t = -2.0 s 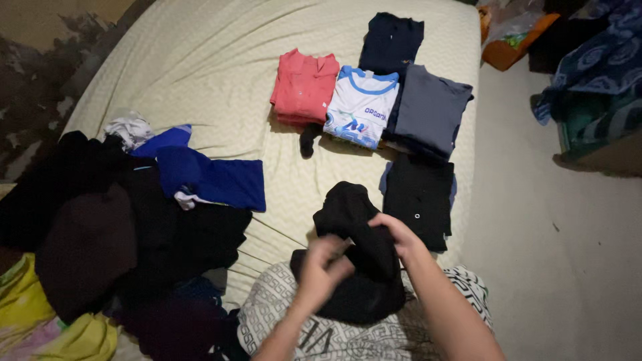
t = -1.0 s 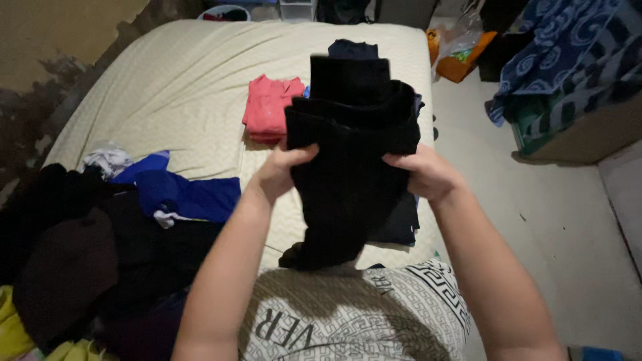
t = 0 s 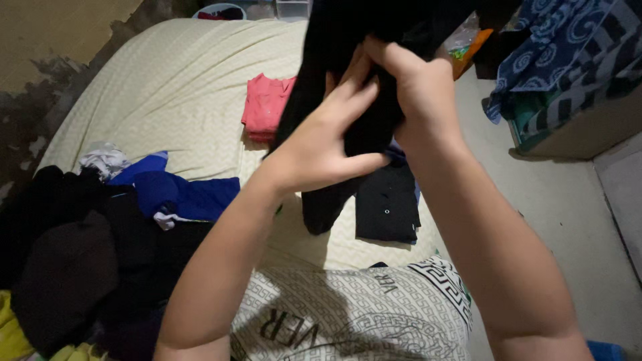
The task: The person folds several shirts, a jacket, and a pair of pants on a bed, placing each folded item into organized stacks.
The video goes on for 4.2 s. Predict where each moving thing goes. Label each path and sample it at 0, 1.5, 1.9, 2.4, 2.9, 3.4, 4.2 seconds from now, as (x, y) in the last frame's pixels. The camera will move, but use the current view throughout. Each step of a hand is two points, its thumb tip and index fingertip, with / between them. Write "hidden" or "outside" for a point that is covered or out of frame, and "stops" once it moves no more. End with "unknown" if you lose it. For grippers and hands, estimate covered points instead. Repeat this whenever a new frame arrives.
black zip-up jacket: (361, 100) (345, 220) (343, 212) (326, 202) (321, 211) (315, 213) (272, 199)
left hand: (369, 147)/(373, 71) (260, 209)/(260, 192) (261, 199)/(263, 185) (341, 208)/(347, 204) (339, 217)/(323, 203) (349, 219)/(337, 203) (260, 209)/(244, 196)
right hand: (377, 44)/(372, 38) (440, 231)/(433, 227) (442, 230)/(435, 226) (355, 231)/(366, 202) (373, 229)/(386, 219) (369, 228)/(376, 223) (275, 218)/(282, 197)

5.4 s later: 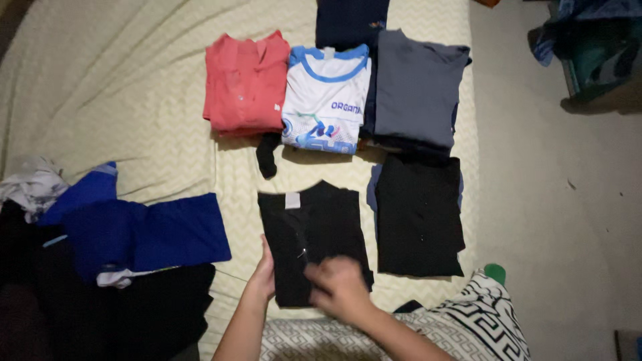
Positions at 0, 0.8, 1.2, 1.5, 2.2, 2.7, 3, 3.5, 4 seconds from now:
black zip-up jacket: (313, 244) (453, 59) (439, 70) (439, 65) (435, 85) stops
blue and white polo shirt: (148, 237) (148, 237) (148, 237) (148, 237) (148, 237) (167, 217) (219, 217) (359, 241) (369, 235)
left hand: (267, 238)/(296, 239) (409, 71)/(402, 66) (408, 73)/(398, 42) (427, 73)/(425, 45) (247, 239)/(225, 214) (245, 227)/(222, 207) (287, 215)/(263, 196) (322, 246)/(316, 231) (326, 236)/(310, 230)
right hand: (322, 295)/(313, 266) (470, 89)/(479, 78) (452, 88)/(492, 69) (429, 81)/(435, 58) (316, 224)/(317, 196) (333, 260)/(334, 238) (352, 231)/(341, 224) (427, 240)/(425, 221) (362, 242)/(364, 226)

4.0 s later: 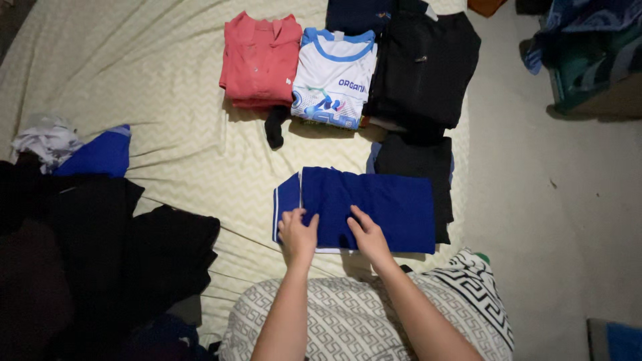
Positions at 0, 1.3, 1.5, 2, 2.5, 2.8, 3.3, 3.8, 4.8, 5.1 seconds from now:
blue and white polo shirt: (356, 211) (358, 210) (358, 208) (359, 212) (359, 213) (358, 214) (357, 213) (411, 213) (403, 194) (364, 206)
left hand: (317, 215)/(302, 208) (326, 213)/(312, 202) (301, 205)/(294, 196) (331, 215)/(308, 202) (344, 231)/(323, 210) (342, 229)/(316, 212) (344, 226)/(316, 193) (401, 215)/(403, 203) (239, 196)/(226, 184) (252, 189)/(242, 184)
right hand: (350, 220)/(352, 207) (343, 203)/(342, 206) (338, 212)/(347, 201) (427, 226)/(444, 214) (348, 208)/(346, 209) (347, 212)/(335, 217) (342, 210)/(339, 208) (515, 215)/(506, 215) (567, 200)/(555, 192) (490, 199)/(483, 199)

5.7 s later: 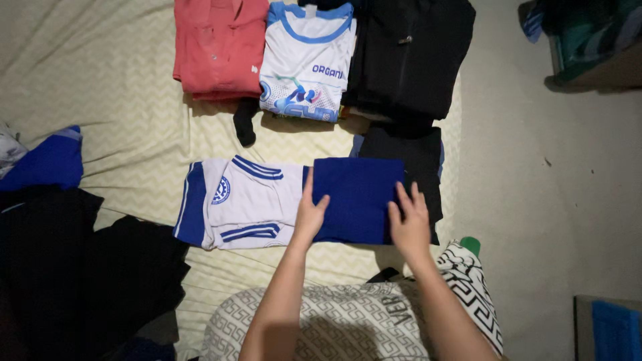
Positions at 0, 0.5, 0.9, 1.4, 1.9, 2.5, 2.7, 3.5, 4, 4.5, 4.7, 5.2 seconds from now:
blue and white polo shirt: (301, 203) (295, 202) (301, 196) (244, 199) (241, 199) (238, 201) (233, 201) (278, 202) (241, 160) (226, 33) (222, 24) (218, 25)
left hand: (328, 198)/(309, 170) (359, 207)/(347, 188) (372, 190)/(367, 181) (215, 190)/(211, 183) (249, 189)/(235, 168) (260, 217)/(253, 195) (259, 208)/(251, 190) (254, 222)/(267, 218) (187, 164)/(205, 155) (195, 63)/(182, 56) (196, 60)/(167, 43) (224, 81)/(206, 55)
right hand: (387, 206)/(397, 185) (386, 212)/(406, 204) (381, 211)/(393, 207) (274, 220)/(276, 194) (255, 201)/(267, 172) (280, 214)/(301, 190) (266, 208)/(275, 195) (303, 239)/(322, 214) (286, 162)/(280, 151) (254, 75)/(259, 59) (253, 65)/(266, 36) (237, 89)/(239, 63)

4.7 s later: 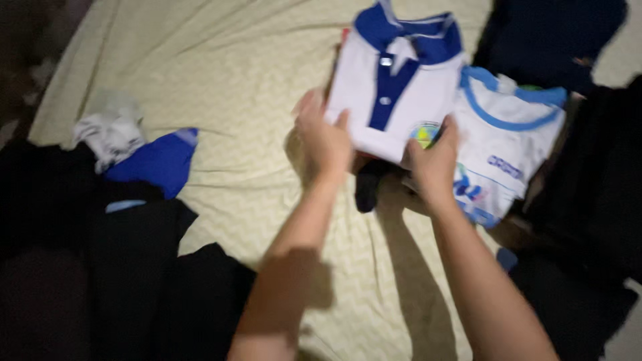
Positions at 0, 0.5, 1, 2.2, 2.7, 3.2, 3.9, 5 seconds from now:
brown zip-up jacket: (52, 306) (52, 306) (52, 306) (16, 358) (365, 336) outside (489, 335) outside
left hand: (352, 117)/(329, 93) (376, 150)/(368, 119) (235, 316)/(227, 295) (88, 334)/(30, 346) outside outside (420, 342)/(405, 303) outside
right hand: (412, 140)/(441, 116) (385, 160)/(398, 134) (259, 305)/(261, 275) (323, 315)/(330, 288) (420, 338)/(373, 324) outside outside outside

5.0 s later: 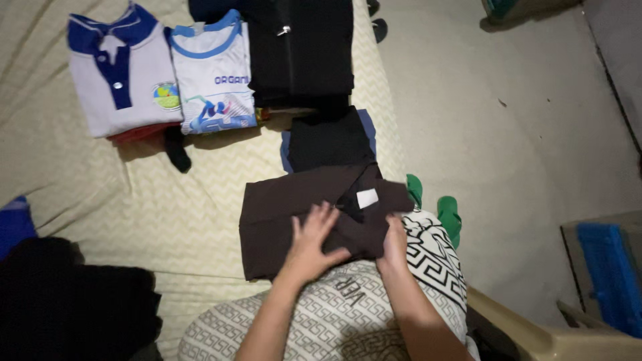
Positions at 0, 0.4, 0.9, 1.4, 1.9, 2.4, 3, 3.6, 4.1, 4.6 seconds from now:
brown zip-up jacket: (319, 219) (322, 211) (318, 210) (320, 211) (315, 214) (315, 219) (243, 222) (257, 217) (251, 226) (244, 225)
left hand: (342, 256)/(337, 212) (365, 251)/(344, 197) (316, 202)/(320, 200) (299, 205)/(314, 204) (352, 220)/(334, 184) (335, 215)/(323, 200) (132, 221)/(140, 207) (231, 213)/(219, 196) (360, 199)/(360, 176) (349, 254)/(336, 210)
right hand: (391, 211)/(379, 204) (394, 187)/(373, 183) (400, 196)/(384, 192) (398, 200)/(398, 195) (384, 202)/(409, 196) (335, 189)/(341, 188) (391, 198)/(408, 193) (368, 214)/(381, 208) (369, 227)/(381, 221) (356, 216)/(355, 211)

